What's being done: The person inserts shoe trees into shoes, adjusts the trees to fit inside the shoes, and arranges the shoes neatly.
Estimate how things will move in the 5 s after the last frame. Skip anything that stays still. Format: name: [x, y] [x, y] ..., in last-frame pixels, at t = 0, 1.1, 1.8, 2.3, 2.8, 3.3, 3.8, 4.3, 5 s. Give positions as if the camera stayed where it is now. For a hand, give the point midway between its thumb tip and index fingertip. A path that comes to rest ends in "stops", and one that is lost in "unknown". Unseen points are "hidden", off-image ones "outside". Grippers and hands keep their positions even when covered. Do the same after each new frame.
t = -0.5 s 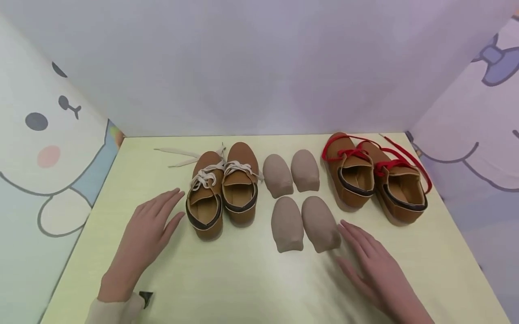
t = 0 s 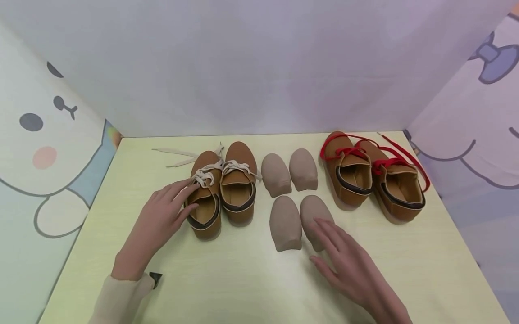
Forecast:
beige shoe tree: [285, 223] [285, 223] [285, 223] [282, 223] [280, 222] [279, 220] [280, 217] [280, 212] [272, 207]
right hand: [311, 243] [280, 242] [275, 244] [277, 242] [276, 243] [276, 241] [277, 238] [276, 236] [267, 230]

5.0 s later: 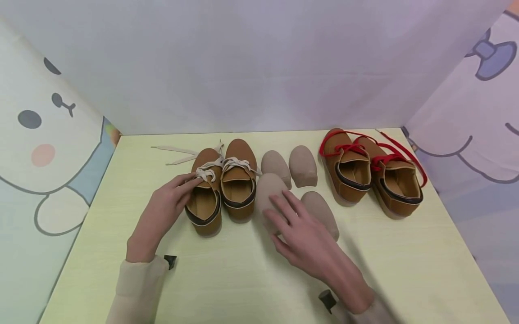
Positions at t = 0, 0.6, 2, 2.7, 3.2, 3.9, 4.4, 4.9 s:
beige shoe tree: [273, 202] [263, 202] [232, 213] [217, 219] [212, 220] [202, 216] [198, 214] [198, 213]
right hand: [269, 226] [259, 227] [231, 238] [216, 242] [210, 244] [196, 235] [184, 222] [179, 222]

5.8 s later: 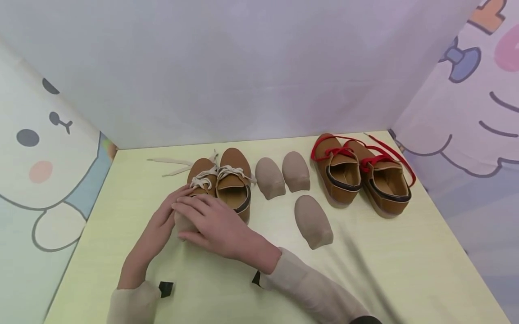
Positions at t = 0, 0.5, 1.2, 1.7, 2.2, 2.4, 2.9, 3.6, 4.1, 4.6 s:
beige shoe tree: [190, 216] [190, 214] [191, 214] [193, 212] [193, 211] [193, 210] [193, 207] [195, 208] stops
left hand: [184, 200] [182, 205] [182, 206] [185, 208] [186, 211] [186, 212] [187, 211] [188, 211] [186, 206] [198, 210]
right hand: [172, 223] [172, 220] [180, 212] [181, 214] [182, 212] [184, 210] [184, 210] [187, 211] [198, 225] [201, 231]

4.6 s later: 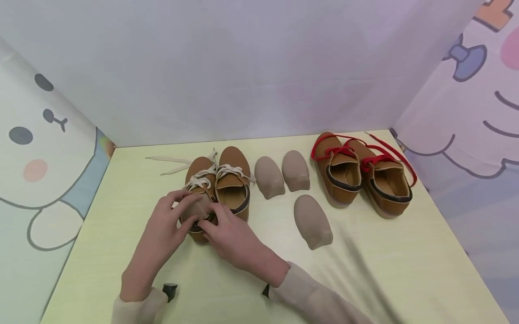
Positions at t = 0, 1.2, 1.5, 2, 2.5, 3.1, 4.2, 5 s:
left hand: [196, 210] [201, 204] [200, 203] [198, 200] [199, 202] [189, 197] [194, 190] [193, 188]

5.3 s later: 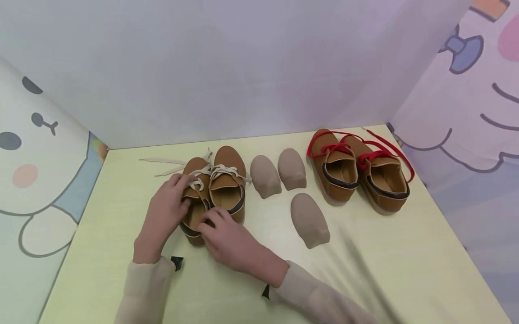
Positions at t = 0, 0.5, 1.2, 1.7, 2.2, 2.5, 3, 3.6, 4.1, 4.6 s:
beige shoe tree: [265, 176] [265, 176] [265, 176] [264, 176] [264, 176] [263, 176] [260, 176] [257, 179] [250, 189] [242, 202]
left hand: [187, 189] [206, 186] [223, 190] [219, 188] [218, 181] stops
right hand: [199, 236] [226, 199] [252, 182] [259, 181] [260, 186] [259, 184] [258, 184] [259, 186] [257, 199] [247, 210]

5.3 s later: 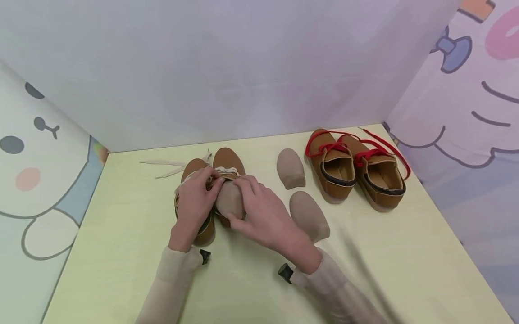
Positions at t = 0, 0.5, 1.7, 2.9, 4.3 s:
beige shoe tree: [232, 201] [229, 200] [226, 195] [225, 194] [225, 191]
right hand: [231, 199] [223, 199] [214, 197] [229, 212] [228, 216]

